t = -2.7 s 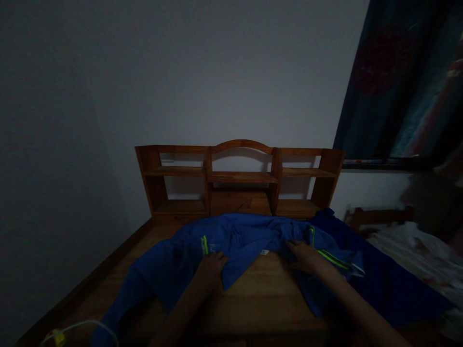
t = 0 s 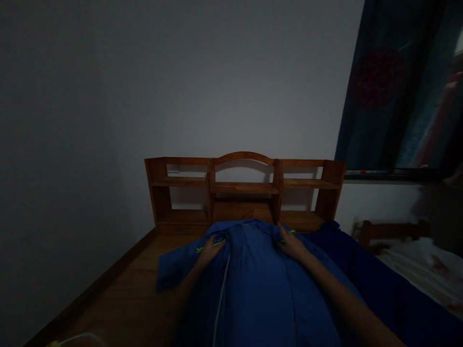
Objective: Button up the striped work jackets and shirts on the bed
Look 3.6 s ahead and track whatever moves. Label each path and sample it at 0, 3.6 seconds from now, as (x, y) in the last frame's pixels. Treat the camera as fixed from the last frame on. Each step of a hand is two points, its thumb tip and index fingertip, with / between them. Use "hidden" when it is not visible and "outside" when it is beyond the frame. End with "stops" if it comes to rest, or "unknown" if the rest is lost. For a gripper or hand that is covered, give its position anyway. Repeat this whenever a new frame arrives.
blue work shirt with neon green stripes: (253, 281) (260, 294)
right hand: (280, 243)/(279, 227) (240, 325)/(241, 314)

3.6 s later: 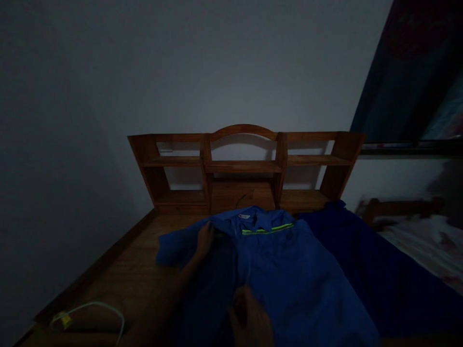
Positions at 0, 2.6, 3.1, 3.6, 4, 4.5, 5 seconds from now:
blue work shirt with neon green stripes: (257, 275) (253, 267) (253, 270) (253, 273) (252, 271) (251, 263) (251, 257)
right hand: (235, 305)/(236, 295) (261, 245)/(260, 232) (263, 233)/(264, 218) (260, 226)/(260, 216) (278, 233)/(270, 223) (266, 223)/(266, 209) (266, 223)/(262, 215)

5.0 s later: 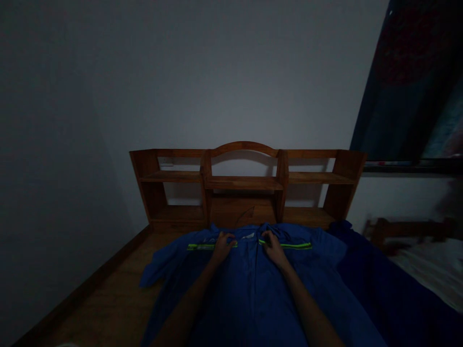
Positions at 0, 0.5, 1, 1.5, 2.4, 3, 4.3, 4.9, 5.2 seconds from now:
blue work shirt with neon green stripes: (251, 287) (253, 282) (252, 280) (253, 288) (252, 296) (252, 296) (256, 300) stops
left hand: (236, 241)/(236, 238) (246, 239)/(245, 239) (246, 240)/(244, 242) (247, 241)/(246, 243) (246, 246)/(247, 246) (248, 247)/(248, 248) (248, 249)/(246, 244) (251, 250)/(247, 245) (250, 253)/(245, 248)
right hand: (267, 246)/(263, 236) (267, 244)/(271, 224) (263, 245)/(268, 224) (261, 242)/(262, 234) (253, 245)/(250, 242) (252, 249)/(251, 245) stops

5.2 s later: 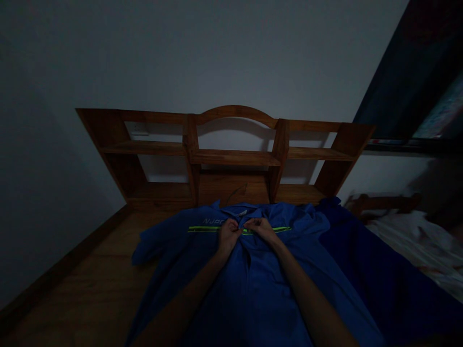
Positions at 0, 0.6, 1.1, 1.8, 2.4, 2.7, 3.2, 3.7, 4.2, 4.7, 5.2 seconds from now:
blue work shirt with neon green stripes: (247, 275) (247, 269) (247, 270) (241, 288) (241, 285) (239, 278) (235, 282) (236, 277) (235, 273) stops
left hand: (243, 230)/(238, 226) (230, 220)/(226, 215) unknown
right hand: (246, 225)/(245, 226) (271, 213)/(269, 210) (330, 252)/(336, 260) (294, 299)/(285, 278) (249, 274)/(246, 250) (248, 247)/(243, 246) (239, 256)/(239, 253) (242, 258)/(237, 258) (241, 260)/(234, 241) (239, 264)/(235, 243) (241, 268)/(241, 263)

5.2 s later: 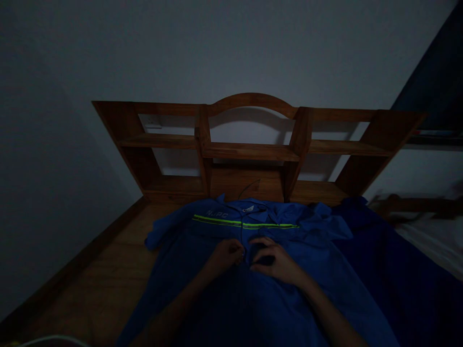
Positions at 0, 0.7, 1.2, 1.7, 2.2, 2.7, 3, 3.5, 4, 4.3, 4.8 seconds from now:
blue work shirt with neon green stripes: (248, 274) (247, 278) (247, 277) (247, 276) (247, 277) (249, 280) (249, 280) (248, 280) (248, 278) (253, 263) (252, 281)
left hand: (243, 251)/(245, 252) (246, 254)/(246, 252) (245, 251)/(248, 251) (247, 248)/(243, 250) (245, 253)/(240, 244) (249, 253)/(247, 236) (250, 257)/(248, 240) (235, 238)/(237, 226) (191, 217)/(190, 211) (185, 189)/(184, 187) (218, 237)/(217, 224)
right hand: (255, 270)/(254, 265) (256, 252)/(250, 245) (254, 250)/(250, 249) (249, 253)/(249, 251) (250, 251)/(250, 251) (252, 249)/(252, 252) (253, 248)/(253, 251) (277, 227)/(273, 221) (312, 211)/(310, 210) (325, 182)/(323, 177) (309, 243)/(298, 228)

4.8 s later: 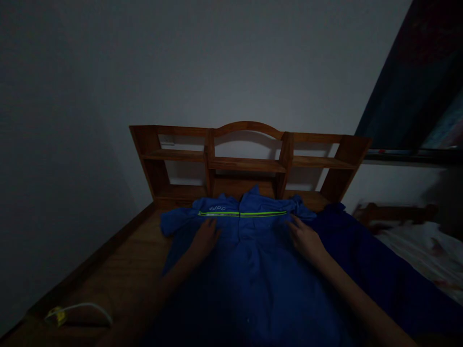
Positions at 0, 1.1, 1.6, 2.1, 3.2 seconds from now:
left hand: (221, 232)/(219, 222) (241, 266)/(240, 269) (243, 270)/(248, 271) (242, 269)/(245, 270) (244, 268)/(241, 262)
right hand: (292, 234)/(285, 224) (259, 270)/(253, 261) (256, 271)/(248, 268) (250, 267)/(249, 269) (253, 265)/(251, 269)

